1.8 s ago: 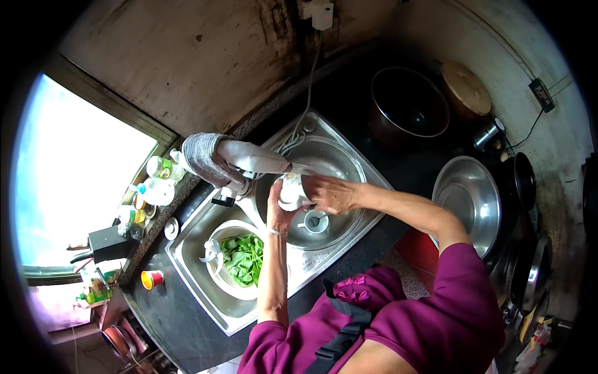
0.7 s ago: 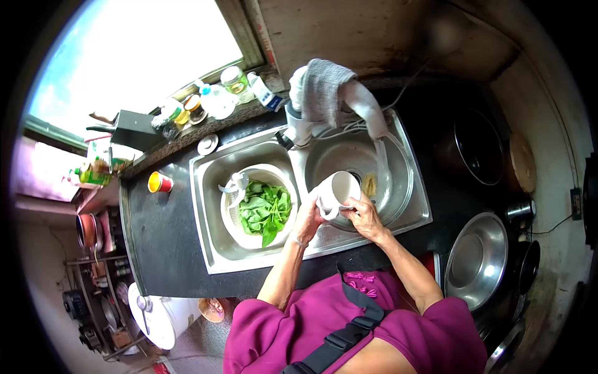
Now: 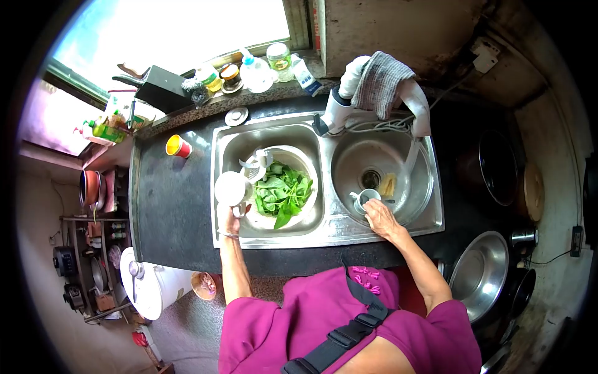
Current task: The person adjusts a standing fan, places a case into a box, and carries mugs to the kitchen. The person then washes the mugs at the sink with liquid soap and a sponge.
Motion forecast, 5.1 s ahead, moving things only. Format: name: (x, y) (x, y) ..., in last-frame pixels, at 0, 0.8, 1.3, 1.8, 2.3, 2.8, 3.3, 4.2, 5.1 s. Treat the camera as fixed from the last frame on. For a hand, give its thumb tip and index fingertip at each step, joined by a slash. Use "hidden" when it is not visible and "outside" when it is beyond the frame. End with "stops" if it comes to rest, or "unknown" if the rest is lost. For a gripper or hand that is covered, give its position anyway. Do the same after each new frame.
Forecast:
large white mug: (231, 190) (269, 203) (270, 206) (281, 204) stops
white mug with printed pattern: (367, 200) (368, 200) (378, 195) (398, 170) (399, 171) (390, 168) (394, 174) (397, 164) (395, 164)
metal spoon: (383, 201) (382, 197) (393, 189) (421, 172) (422, 163) (425, 180) (410, 181) hidden (420, 164)
left hand: (226, 193)/(233, 187) (265, 198)/(261, 192) (267, 204)/(260, 190) (385, 164)/(385, 166) (396, 156)/(403, 163) (380, 150)/(386, 157) (384, 156)/(391, 162) (391, 149)/(392, 151) (387, 152)/(395, 157)
right hand: (367, 216)/(365, 206) (367, 210)/(367, 211) (380, 206)/(379, 204) (398, 182)/(401, 181) (411, 183)/(412, 176) (426, 192)/(423, 186) (400, 196)/(400, 191) (402, 178)/(400, 174) (397, 165)/(397, 165)

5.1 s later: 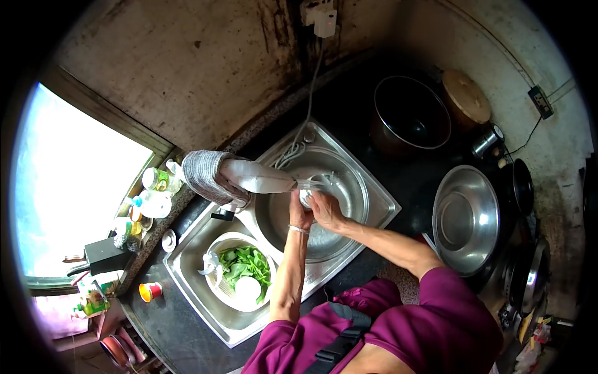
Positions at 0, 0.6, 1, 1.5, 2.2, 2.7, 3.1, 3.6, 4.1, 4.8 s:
right hand: (309, 198)/(310, 195) (312, 206)/(309, 202) (317, 204)/(311, 200) (310, 194)/(307, 193) (319, 209)/(307, 201) (313, 214)/(302, 202) (312, 195)/(309, 194) (325, 208)/(315, 199) (311, 211)/(305, 200) (310, 209)/(310, 202)

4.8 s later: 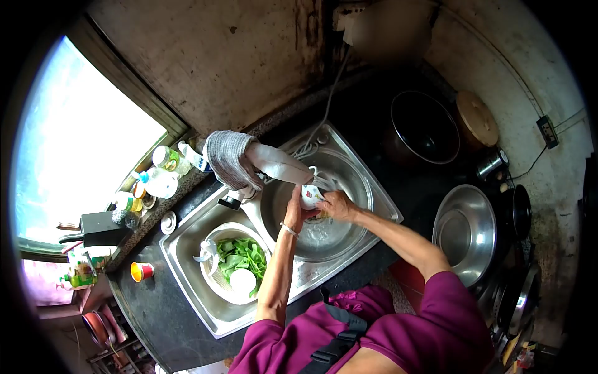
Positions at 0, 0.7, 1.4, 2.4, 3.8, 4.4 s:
white mug with printed pattern: (312, 194) (311, 199) (313, 217) (315, 233) stops
metal spoon: hidden hidden (333, 186) (333, 186) (333, 196) (340, 198)
left hand: (299, 186)/(311, 188) (302, 186)/(317, 190) (305, 207)/(308, 209) (314, 229)/(311, 221) (318, 204)/(316, 203) (330, 184)/(330, 180)
right hand: (317, 208)/(317, 202) (327, 209)/(318, 202) (315, 222)/(312, 219) (333, 214)/(335, 214) (340, 209)/(341, 208) (342, 207)/(340, 212)

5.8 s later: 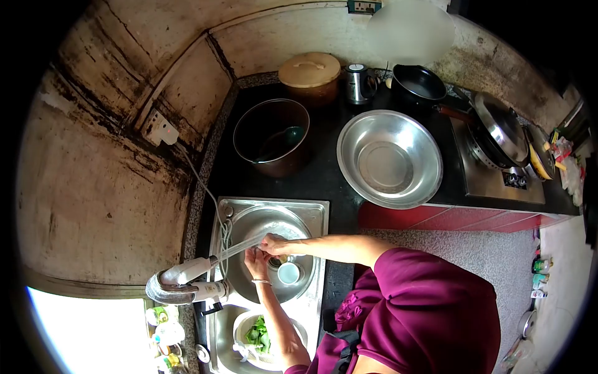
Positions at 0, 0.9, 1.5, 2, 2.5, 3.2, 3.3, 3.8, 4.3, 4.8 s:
metal spoon: (273, 254) (283, 256) (261, 246) (280, 261) (289, 273) (285, 275) (284, 276) hidden hidden hidden
left hand: (257, 248)/(254, 240) (255, 245)/(257, 246) (258, 245)/(257, 242) (263, 261)/(267, 261) (247, 288)/(240, 289) (204, 310)/(209, 304) (204, 310)/(209, 304) (204, 310)/(209, 303) (197, 313)/(207, 303) (193, 313)/(209, 303)
right hand: (261, 246)/(266, 253) (267, 253)/(264, 256) (269, 247)/(272, 248) (287, 257)/(288, 257) (294, 265)/(295, 265) (289, 266)/(287, 259) (283, 269)/(281, 262) (197, 312)/(188, 290) (194, 303)/(197, 288) (195, 306)/(199, 291)

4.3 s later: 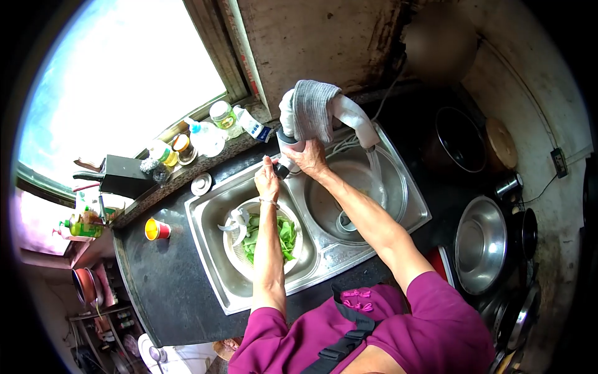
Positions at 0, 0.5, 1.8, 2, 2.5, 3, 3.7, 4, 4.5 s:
white mug with printed pattern: (347, 223) (347, 223) (348, 218) (349, 218) (359, 219) (359, 215) (343, 240) (337, 250) (273, 337)
metal spoon: hidden hidden (363, 216) (384, 194) (387, 194) (384, 206) (367, 226) (361, 227) (339, 312)
left hand: (265, 156)/(277, 161) (259, 153)/(277, 163) (353, 229)/(336, 199) (359, 232)/(347, 200) (367, 212)/(360, 212) (353, 206)/(365, 204) (370, 251)/(337, 221) (360, 264)/(329, 235) (283, 366)/(246, 348)
right hand: (282, 149)/(297, 144) (283, 151)/(297, 147) (375, 213)/(368, 209) (395, 202)/(389, 199) (388, 196)/(386, 196) (384, 202)/(380, 202) (377, 217)/(374, 216) (375, 217)/(371, 215) (284, 345)/(286, 344)

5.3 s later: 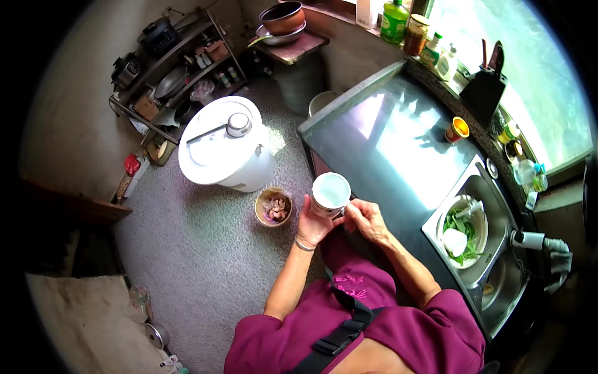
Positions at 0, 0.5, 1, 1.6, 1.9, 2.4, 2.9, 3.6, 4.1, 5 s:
white mug with printed pattern: (331, 194) (300, 110) (319, 35) outside outside outside outside (349, 3) (363, 60) (427, 152)
left hand: (304, 195)/(333, 189) (283, 108)/(311, 106) (305, 33)/(324, 34) outside outside outside outside outside/(352, 0) (355, 44)/(367, 54) (422, 125)/(433, 141)
right hand: (349, 206)/(346, 216) (348, 130)/(344, 127) (359, 46)/(367, 29) outside outside outside outside (369, 17)/(363, 4) (362, 75)/(358, 64) (412, 155)/(418, 148)

